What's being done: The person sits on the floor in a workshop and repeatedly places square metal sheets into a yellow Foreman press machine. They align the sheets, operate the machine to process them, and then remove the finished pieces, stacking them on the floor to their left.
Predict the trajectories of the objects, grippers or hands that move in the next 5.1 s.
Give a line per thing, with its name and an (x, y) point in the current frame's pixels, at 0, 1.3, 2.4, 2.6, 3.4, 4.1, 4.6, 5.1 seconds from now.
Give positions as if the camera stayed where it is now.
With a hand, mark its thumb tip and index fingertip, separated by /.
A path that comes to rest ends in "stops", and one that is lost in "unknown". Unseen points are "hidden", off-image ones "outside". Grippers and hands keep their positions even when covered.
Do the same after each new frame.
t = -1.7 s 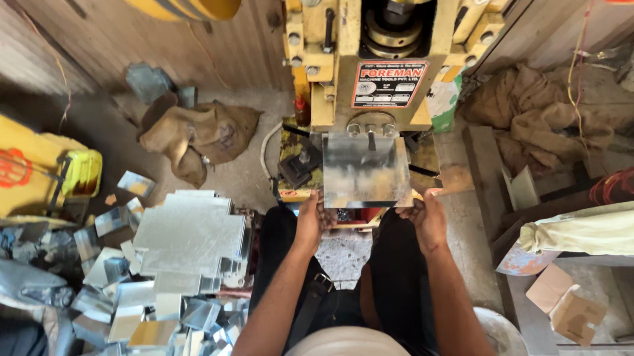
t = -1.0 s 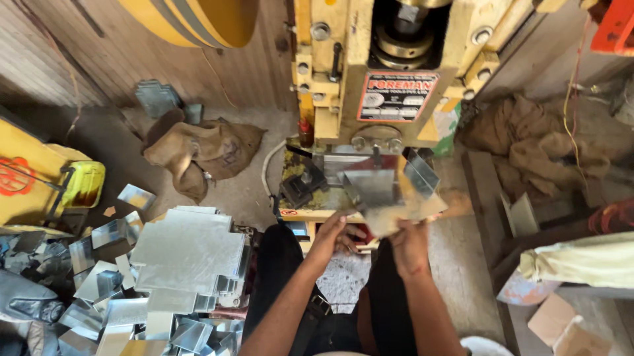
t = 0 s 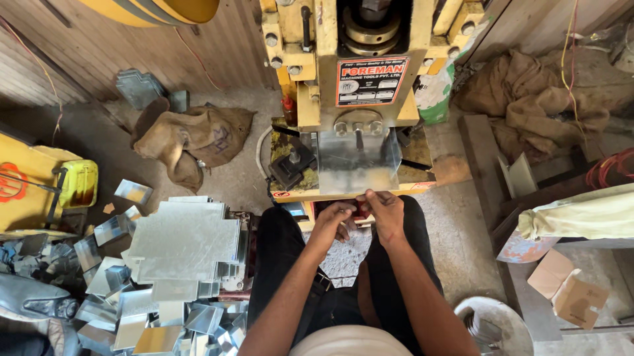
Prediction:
galvanized metal sheet with folded flaps: (359, 163) (354, 179) (357, 157) (362, 161) (325, 196) hidden hidden hidden
left hand: (347, 210)/(353, 208) (328, 202)/(320, 178) (331, 175)/(310, 162) (345, 179)/(318, 152) (358, 243)/(355, 222) (201, 265)/(187, 257) (214, 269)/(190, 259) (220, 269)/(185, 260)
right hand: (369, 192)/(364, 194) (375, 191)/(397, 171) (381, 172)/(400, 154) (382, 172)/(404, 150) (371, 205)/(372, 185) (378, 232)/(374, 228) (374, 250)/(369, 242) (370, 253)/(363, 245)

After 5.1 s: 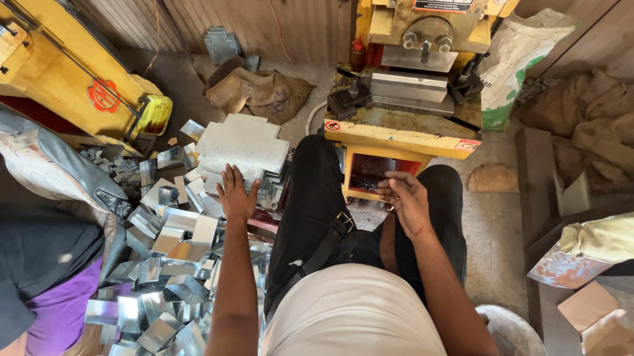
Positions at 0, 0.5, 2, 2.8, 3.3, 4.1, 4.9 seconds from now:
notched galvanized metal sheet: (241, 149) (241, 149) (217, 163) (298, 139) (396, 119) (401, 103) (422, 92)
left hand: (259, 181)/(233, 166) (259, 178)/(230, 164) (201, 187)/(182, 197) (262, 136)/(264, 140) (358, 133)/(361, 139) (351, 124)/(364, 135) (357, 124)/(389, 136)
right hand: (393, 181)/(388, 175) (386, 179)/(381, 174) (368, 172)/(363, 173) (438, 170)/(431, 170) (422, 155)/(424, 150) (457, 128)/(442, 128) (430, 134)/(427, 127)

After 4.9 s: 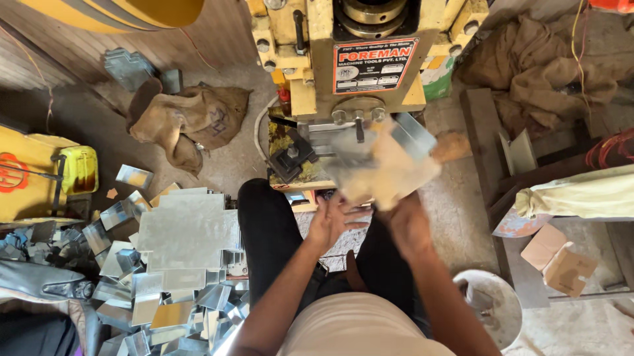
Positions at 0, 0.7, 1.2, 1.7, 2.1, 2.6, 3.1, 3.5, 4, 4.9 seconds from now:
notched galvanized metal sheet: (382, 164) (356, 162) (355, 161) (353, 155) (356, 156) (355, 154) (357, 154) (354, 148) (372, 195) (358, 141)
left hand: (318, 195)/(354, 193) (324, 191)/(330, 194) (301, 182)/(314, 180) (296, 175)/(329, 175) (332, 182)/(334, 173) (332, 182)/(322, 168) (350, 212)/(352, 210) (354, 157)/(359, 179) (335, 194)/(348, 203) (332, 169)/(314, 149)
right hand: (399, 197)/(393, 184) (400, 187)/(405, 168) (410, 170)/(399, 170) (391, 153)/(384, 148) (367, 189)/(357, 192) (368, 184)/(364, 188) (369, 183)/(367, 188) (403, 181)/(377, 187) (417, 179)/(401, 168) (381, 166)/(400, 148)

